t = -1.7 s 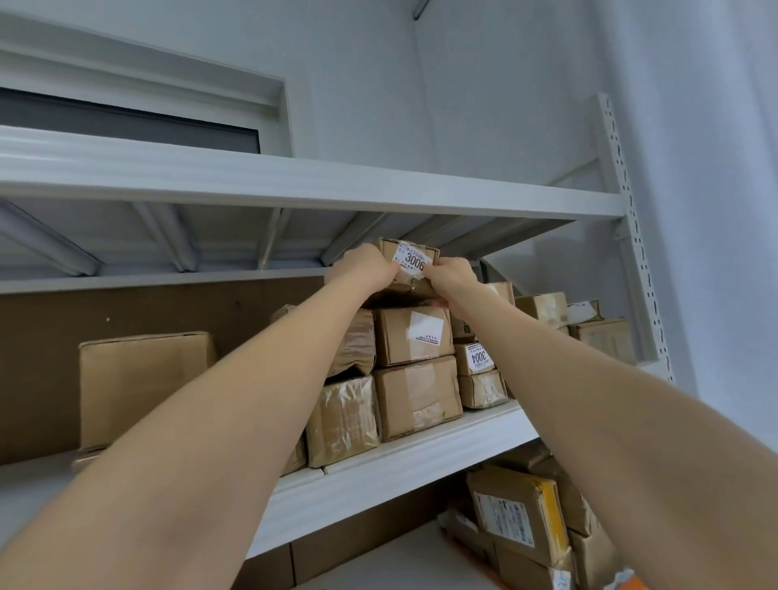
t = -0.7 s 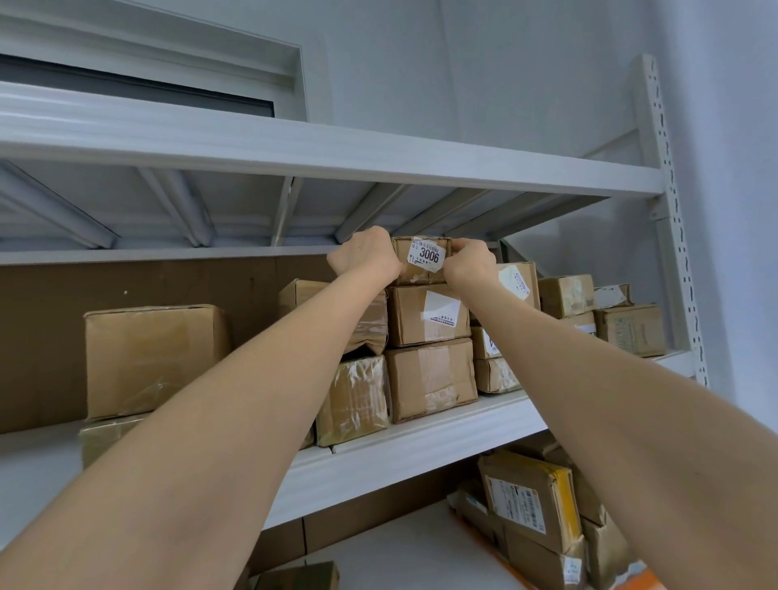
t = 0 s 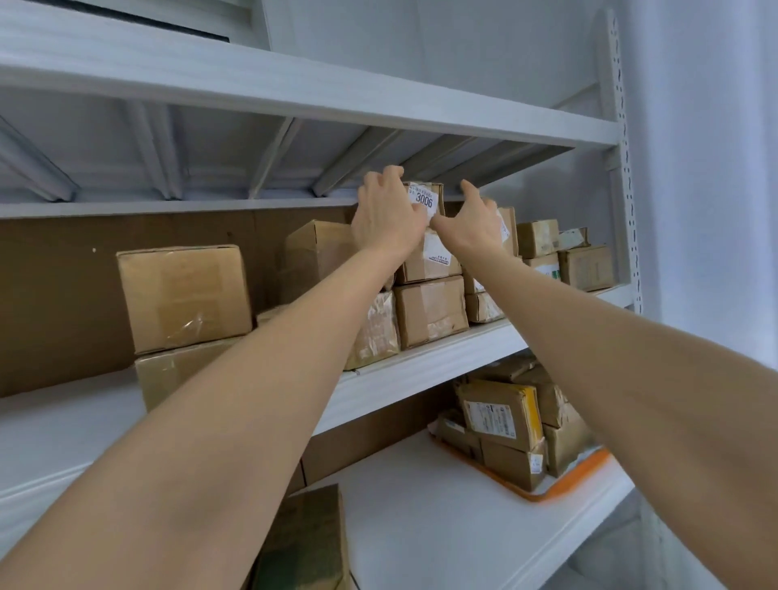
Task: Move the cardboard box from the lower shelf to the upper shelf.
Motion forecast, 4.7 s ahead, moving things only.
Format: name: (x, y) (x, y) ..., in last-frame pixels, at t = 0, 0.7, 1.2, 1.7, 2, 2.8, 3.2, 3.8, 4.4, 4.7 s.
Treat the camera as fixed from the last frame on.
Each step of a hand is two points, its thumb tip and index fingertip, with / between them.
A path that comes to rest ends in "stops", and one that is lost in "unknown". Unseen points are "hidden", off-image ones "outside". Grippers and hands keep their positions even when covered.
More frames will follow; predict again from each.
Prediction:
long cardboard box with 3006 label: (423, 201) (403, 204) stops
left hand: (419, 199)/(398, 164) (393, 351)/(406, 329) (264, 575)/(273, 544) outside (168, 584)/outside (155, 589)/outside (149, 587)/outside outside outside outside
right hand: (431, 215)/(465, 179) (421, 331)/(441, 301) (324, 530)/(337, 498) outside/(241, 572) outside outside outside outside outside outside

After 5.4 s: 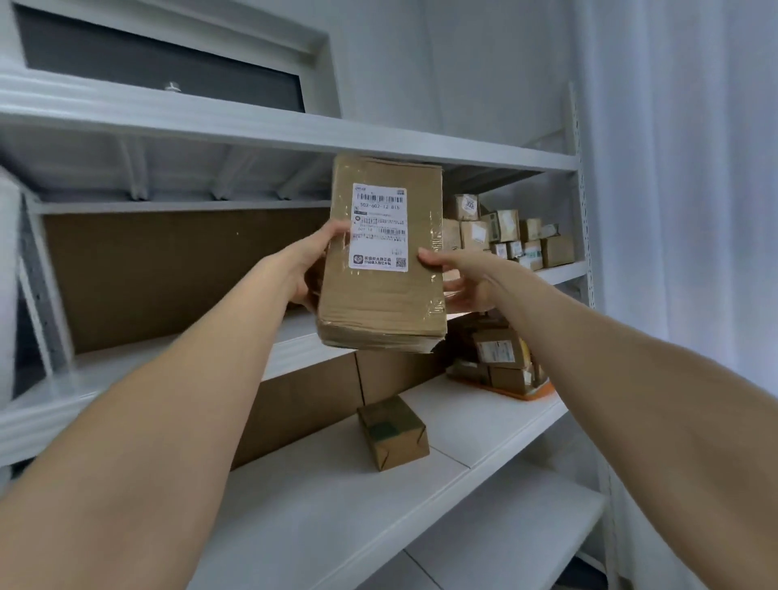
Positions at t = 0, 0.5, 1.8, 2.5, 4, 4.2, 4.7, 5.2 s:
large taped cardboard box with shipping label: (384, 253) (297, 250) (311, 302) (312, 301) (287, 297) stops
left hand: (364, 222)/(351, 260) (271, 221)/(260, 249) (283, 279)/(283, 283) (279, 262)/(275, 279) (392, 382)/(369, 384) (389, 403)/(373, 407) (380, 421)/(369, 432) (383, 430)/(380, 440)
right hand: (410, 261)/(427, 272) (335, 229)/(344, 248) (326, 275)/(352, 277) (331, 277)/(355, 279) (413, 378)/(426, 373) (411, 397)/(420, 397) (398, 418)/(404, 422) (396, 424)/(413, 443)

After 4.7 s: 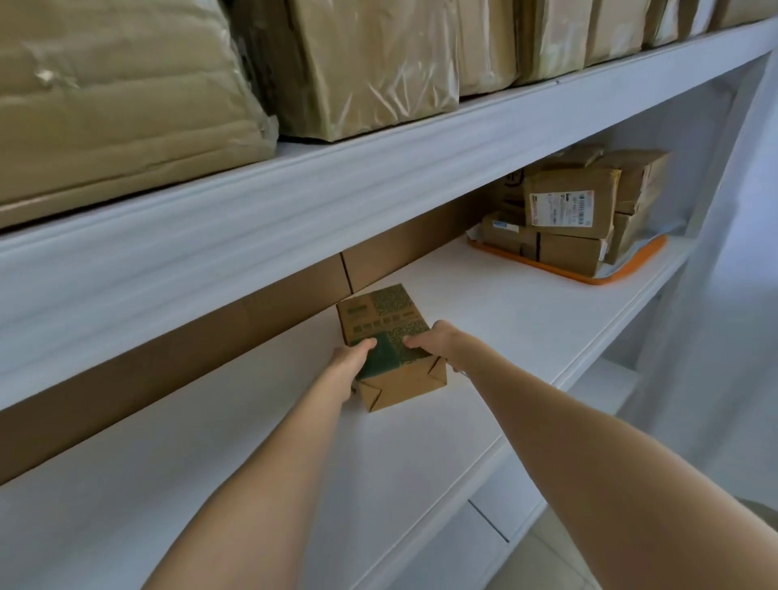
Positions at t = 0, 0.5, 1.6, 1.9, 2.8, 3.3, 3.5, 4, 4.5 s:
cardboard box with green pattern: (390, 344) (395, 355) (605, 340) (719, 271) hidden hidden hidden outside outside
left hand: (374, 340)/(357, 351) (379, 353)/(374, 363) (566, 376)/(511, 298) (661, 343)/(572, 210) unknown
right hand: (403, 339)/(413, 341) (401, 348)/(427, 369) (627, 393)/(619, 382) (776, 369)/(704, 321) unknown

